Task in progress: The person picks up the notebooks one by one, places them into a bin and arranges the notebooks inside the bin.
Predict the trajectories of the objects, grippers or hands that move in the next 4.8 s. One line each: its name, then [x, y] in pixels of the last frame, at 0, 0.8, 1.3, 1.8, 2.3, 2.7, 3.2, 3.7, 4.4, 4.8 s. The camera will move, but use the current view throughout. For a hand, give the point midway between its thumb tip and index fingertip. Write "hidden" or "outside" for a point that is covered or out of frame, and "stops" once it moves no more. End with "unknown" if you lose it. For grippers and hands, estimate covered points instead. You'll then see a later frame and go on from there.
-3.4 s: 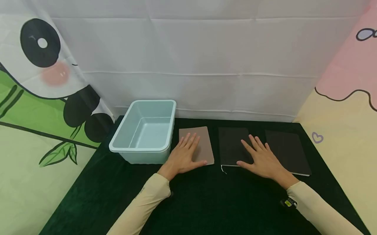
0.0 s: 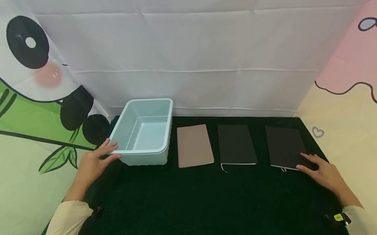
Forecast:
black notebook: [287, 148] [287, 148] [287, 148] [287, 148] [287, 148] [289, 145] [287, 135] [267, 125] [236, 111] [217, 109]
right hand: [293, 160] [293, 161] [294, 161] [294, 160] [294, 160] [296, 154] [296, 145] [281, 133] [248, 116] [230, 116]

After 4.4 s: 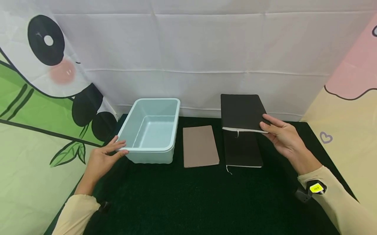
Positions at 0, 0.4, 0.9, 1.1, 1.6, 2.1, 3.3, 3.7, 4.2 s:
black notebook: [244, 112] [226, 111] [206, 107] [196, 106] [175, 109] [164, 110] [155, 121] [150, 125] [149, 130]
right hand: [255, 118] [238, 118] [218, 113] [208, 111] [186, 111] [173, 111] [158, 119] [150, 122] [148, 125]

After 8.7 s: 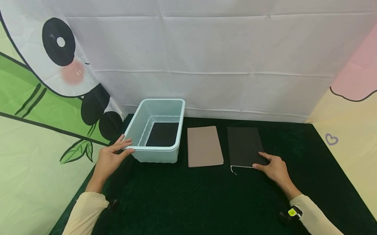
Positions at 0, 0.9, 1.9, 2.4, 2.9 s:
black notebook: [246, 147] [246, 147] [246, 145] [250, 142] [245, 132]
right hand: [250, 158] [248, 158] [251, 153] [254, 149] [252, 138]

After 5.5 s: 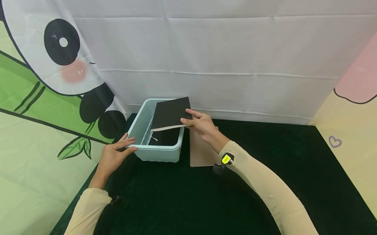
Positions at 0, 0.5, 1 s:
black notebook: [171, 114] [163, 119] [156, 127]
left hand: [131, 144] [128, 145] [122, 148]
right hand: [179, 115] [169, 119] [159, 123]

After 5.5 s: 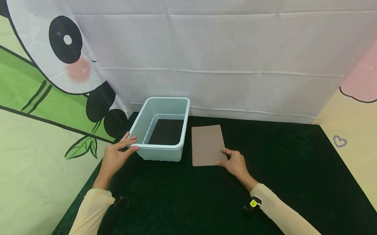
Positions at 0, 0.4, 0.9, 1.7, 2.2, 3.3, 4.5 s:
tan notebook: [208, 146] [208, 146] [208, 146] [211, 142] [221, 127] [209, 105] [175, 114]
left hand: [133, 143] [133, 143] [133, 143] [134, 143] [138, 141] [143, 140] [139, 142]
right hand: [214, 155] [214, 155] [213, 155] [217, 147] [228, 131] [216, 108] [180, 113]

